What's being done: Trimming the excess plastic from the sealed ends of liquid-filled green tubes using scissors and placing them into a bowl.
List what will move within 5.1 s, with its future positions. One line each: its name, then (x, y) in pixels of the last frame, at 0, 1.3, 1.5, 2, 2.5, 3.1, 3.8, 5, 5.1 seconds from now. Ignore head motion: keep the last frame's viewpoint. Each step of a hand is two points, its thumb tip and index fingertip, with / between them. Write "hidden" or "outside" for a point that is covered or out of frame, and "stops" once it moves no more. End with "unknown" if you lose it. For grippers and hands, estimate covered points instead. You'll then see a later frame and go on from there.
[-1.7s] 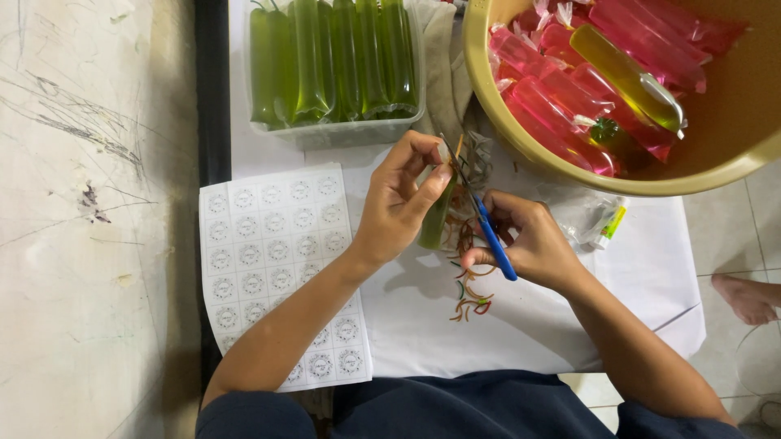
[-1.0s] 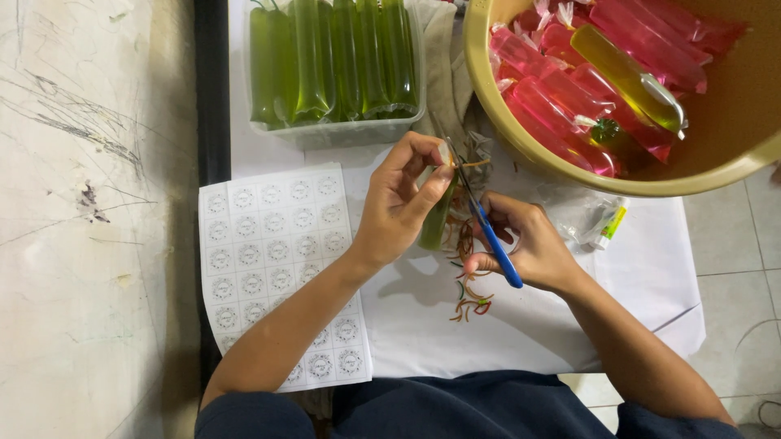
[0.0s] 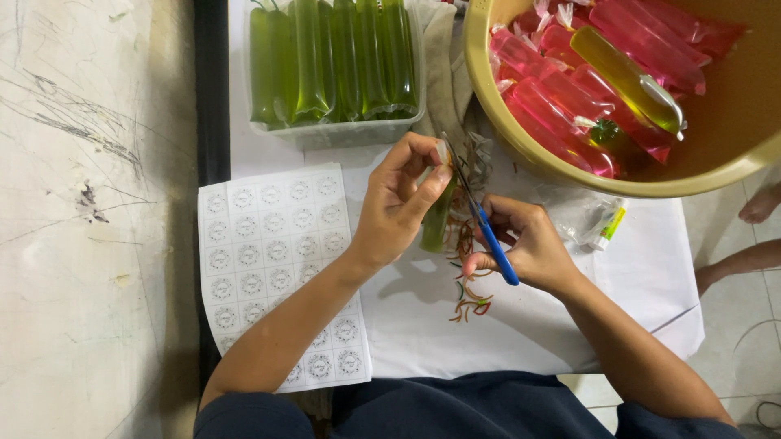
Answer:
blue-handled scissors: (477, 211) (483, 216) (485, 216) (484, 207) (485, 205) (484, 207) (500, 196) (735, 49) (736, 52)
green liquid-filled tube: (437, 215) (428, 219) (426, 220) (424, 219) (424, 219) (424, 220) (448, 224) (637, 79) (633, 73)
green liquid-filled tube: (312, 61) (312, 61) (312, 61) (312, 61) (312, 61) (312, 61) (312, 61) (311, 24) (312, 20)
left hand: (448, 170)/(443, 171) (448, 170)/(442, 166) (450, 174)/(440, 171) (448, 179)/(433, 176) (449, 180)/(435, 176) (448, 181)/(435, 177) (447, 176)/(440, 175) (346, 32)/outside (332, 33)/outside
right hand: (457, 270)/(480, 238) (461, 274)/(481, 233) (464, 267)/(489, 230) (461, 255)/(503, 224) (463, 255)/(502, 224) (461, 261)/(501, 226) (452, 265)/(456, 215) (675, 71)/(694, 55) (672, 73)/(696, 50)

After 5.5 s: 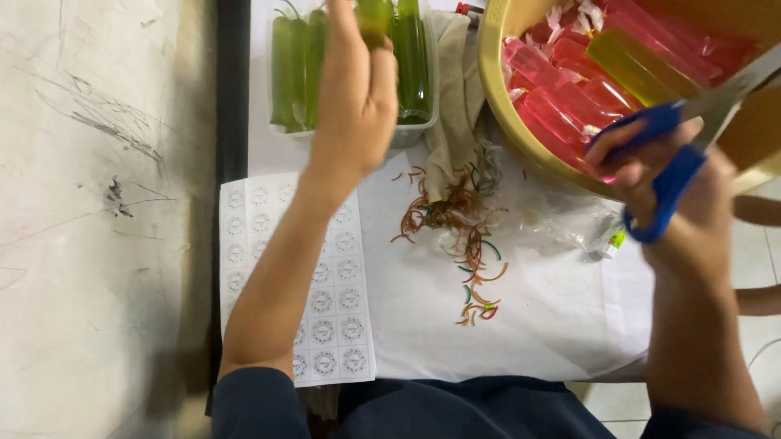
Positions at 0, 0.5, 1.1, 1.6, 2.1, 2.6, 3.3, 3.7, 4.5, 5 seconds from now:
blue-handled scissors: (689, 128) (503, 202) (484, 214) (479, 223) (479, 222) (479, 221) (479, 218) (480, 217) stops
green liquid-filled tube: (373, 24) (432, 211) (439, 218) (433, 225) (433, 228) (432, 229) (432, 228) (430, 228) (430, 228) (432, 222)
left hand: (379, 45)/outside (431, 157)/(440, 150) (441, 167)/(440, 166) (447, 168)/(444, 166) (451, 173)/(450, 171) (456, 177)/(453, 178) (456, 177)/(451, 178) (454, 176)/(449, 175) stops
right hand: (621, 171)/(619, 156) (475, 252)/(475, 224) (459, 259)/(464, 234) (456, 269)/(466, 239) (454, 267)/(468, 236) (456, 265)/(471, 236) (457, 262)/(476, 240) (454, 266)/(478, 245) (456, 268)/(483, 249) (459, 263)/(477, 238)

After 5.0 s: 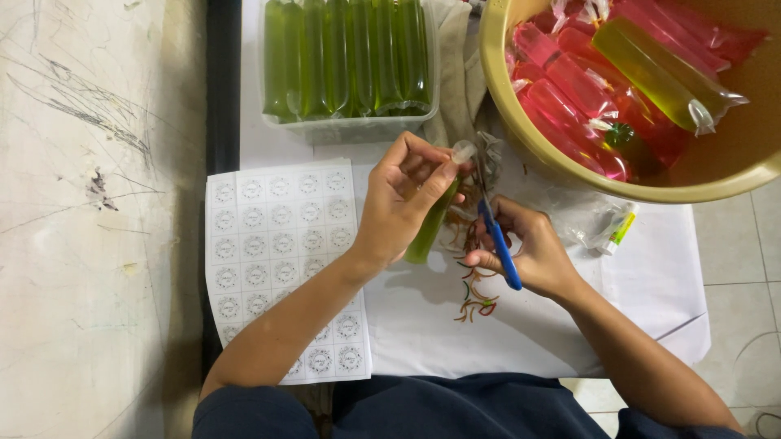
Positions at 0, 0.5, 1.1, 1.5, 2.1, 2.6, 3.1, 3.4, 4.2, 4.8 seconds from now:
blue-handled scissors: (486, 210) (518, 201) (518, 195) (518, 197) (485, 223) (485, 222) (484, 221) (483, 220) (492, 217) (560, 191)
green liquid-filled tube: (433, 219) (460, 224) (466, 232) (459, 225) (449, 225) (449, 226) (445, 225) (444, 225) (450, 228) (470, 198)
left hand: (455, 167)/(448, 166) (478, 195)/(457, 172) (468, 188)/(472, 174) (465, 193)/(462, 183) (468, 192)/(460, 179) (466, 191)/(458, 180) (464, 189)/(456, 183) (462, 189)/(456, 182) (465, 191)/(457, 186) (431, 155)/(429, 151)
right hand: (459, 261)/(477, 234) (455, 255)/(474, 220) (466, 261)/(463, 229) (464, 261)/(470, 222) (456, 302)/(474, 242) (454, 286)/(481, 244) (454, 281)/(486, 245) (454, 279)/(488, 246) (452, 281)/(473, 235) (492, 245)/(511, 220)

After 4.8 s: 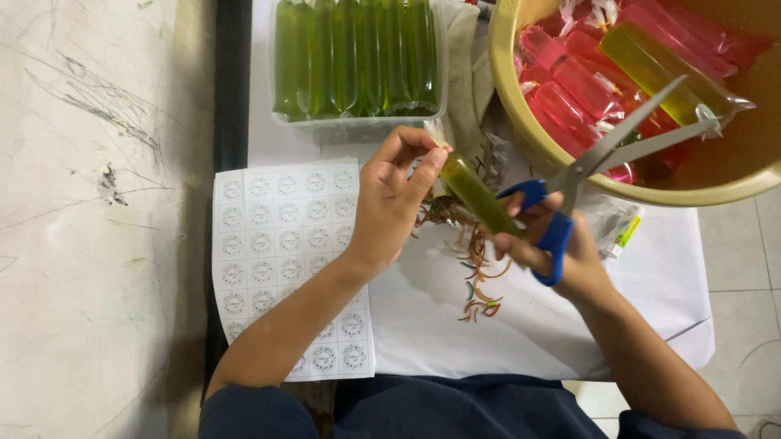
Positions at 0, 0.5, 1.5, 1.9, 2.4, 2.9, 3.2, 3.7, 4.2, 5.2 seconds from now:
blue-handled scissors: (566, 193) (750, 176) (745, 104) (709, 139) (511, 199) (510, 196) (539, 182) (537, 185) (519, 190) (534, 187)
green liquid-filled tube: (478, 198) (708, 59) (647, 81) (657, 81) stops
green liquid-filled tube: (420, 54) (420, 54) (420, 54) (420, 54) (428, 31) (443, 23) (489, 28) (476, 190) (475, 202) (493, 213)
left hand: (440, 154)/(438, 151) (377, 109)/(364, 97) (373, 56)/(347, 44) (432, 86)/(405, 46) (447, 53)/(413, 62) (447, 25)/(413, 38) (484, 63)/(472, 53) (473, 165)/(490, 145) (461, 158)/(476, 148) (516, 186)/(511, 165)
right hand: (498, 245)/(517, 221) (697, 124)/(716, 107) (689, 105)/(712, 79) (632, 197)/(627, 152) (487, 255)/(484, 225) (482, 251)/(482, 225) (496, 240)/(499, 218) (475, 245)/(490, 207) (462, 250)/(480, 218) (480, 253)/(481, 205)

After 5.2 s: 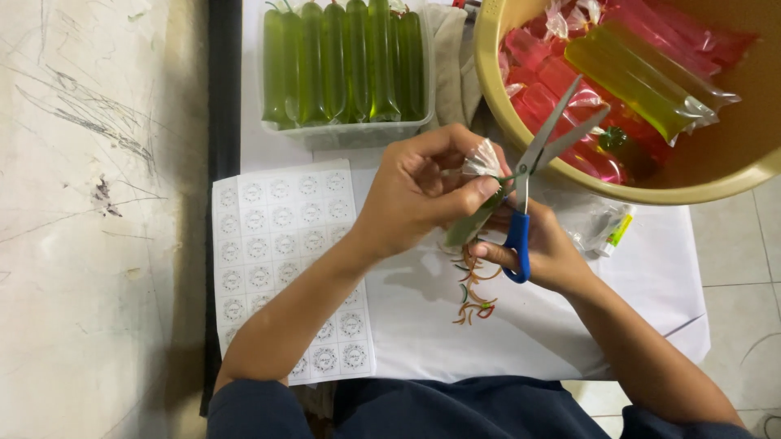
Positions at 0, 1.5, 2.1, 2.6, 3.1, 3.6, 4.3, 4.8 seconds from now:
blue-handled scissors: (522, 188) (502, 210) (502, 210) (500, 211) (497, 208) (494, 204) (493, 205) (519, 201)
green liquid-filled tube: (473, 217) (466, 217) (466, 217) (464, 217) (460, 217) (457, 217) (457, 219) (462, 215)
left hand: (499, 188)/(495, 167) (495, 176)/(489, 157) (495, 175)/(488, 157) (491, 174)/(487, 157) (486, 173)/(482, 156) (482, 170)/(478, 155) (483, 170)/(479, 156) (474, 163)/(466, 158)
right hand: (471, 255)/(471, 207) (469, 266)/(491, 234) (468, 263)/(493, 235) (468, 264)/(494, 238) (466, 266)/(494, 239) (465, 264)/(493, 239) (463, 265)/(492, 240) (464, 247)/(486, 216)

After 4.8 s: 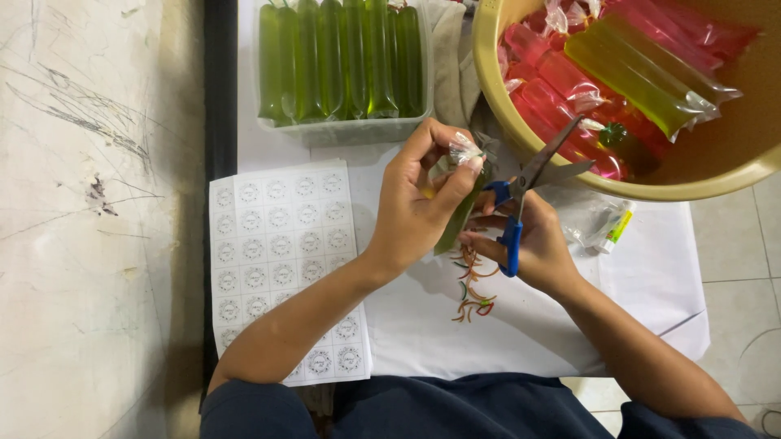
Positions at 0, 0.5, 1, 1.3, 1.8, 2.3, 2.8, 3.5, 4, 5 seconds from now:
blue-handled scissors: (519, 198) (526, 195) (557, 180) (547, 173) (543, 174) (510, 199) stops
green liquid-filled tube: (461, 212) (468, 212) (484, 217) (486, 219) (492, 228) (472, 205) (467, 203) stops
left hand: (474, 160)/(465, 155) (478, 160)/(473, 157) (472, 159)/(503, 139) (470, 160)/(480, 155) (462, 176)/(478, 171) (481, 168)/(477, 163) (482, 171)/(477, 162) (481, 173)/(476, 155) stops
right hand: (464, 245)/(486, 213) (463, 250)/(480, 213) (497, 246)/(483, 210) (507, 245)/(476, 219) (515, 250)/(479, 229) (470, 256)/(476, 180) (468, 266)/(503, 225) (468, 256)/(520, 226) (468, 252)/(523, 226) (468, 253)/(528, 229)

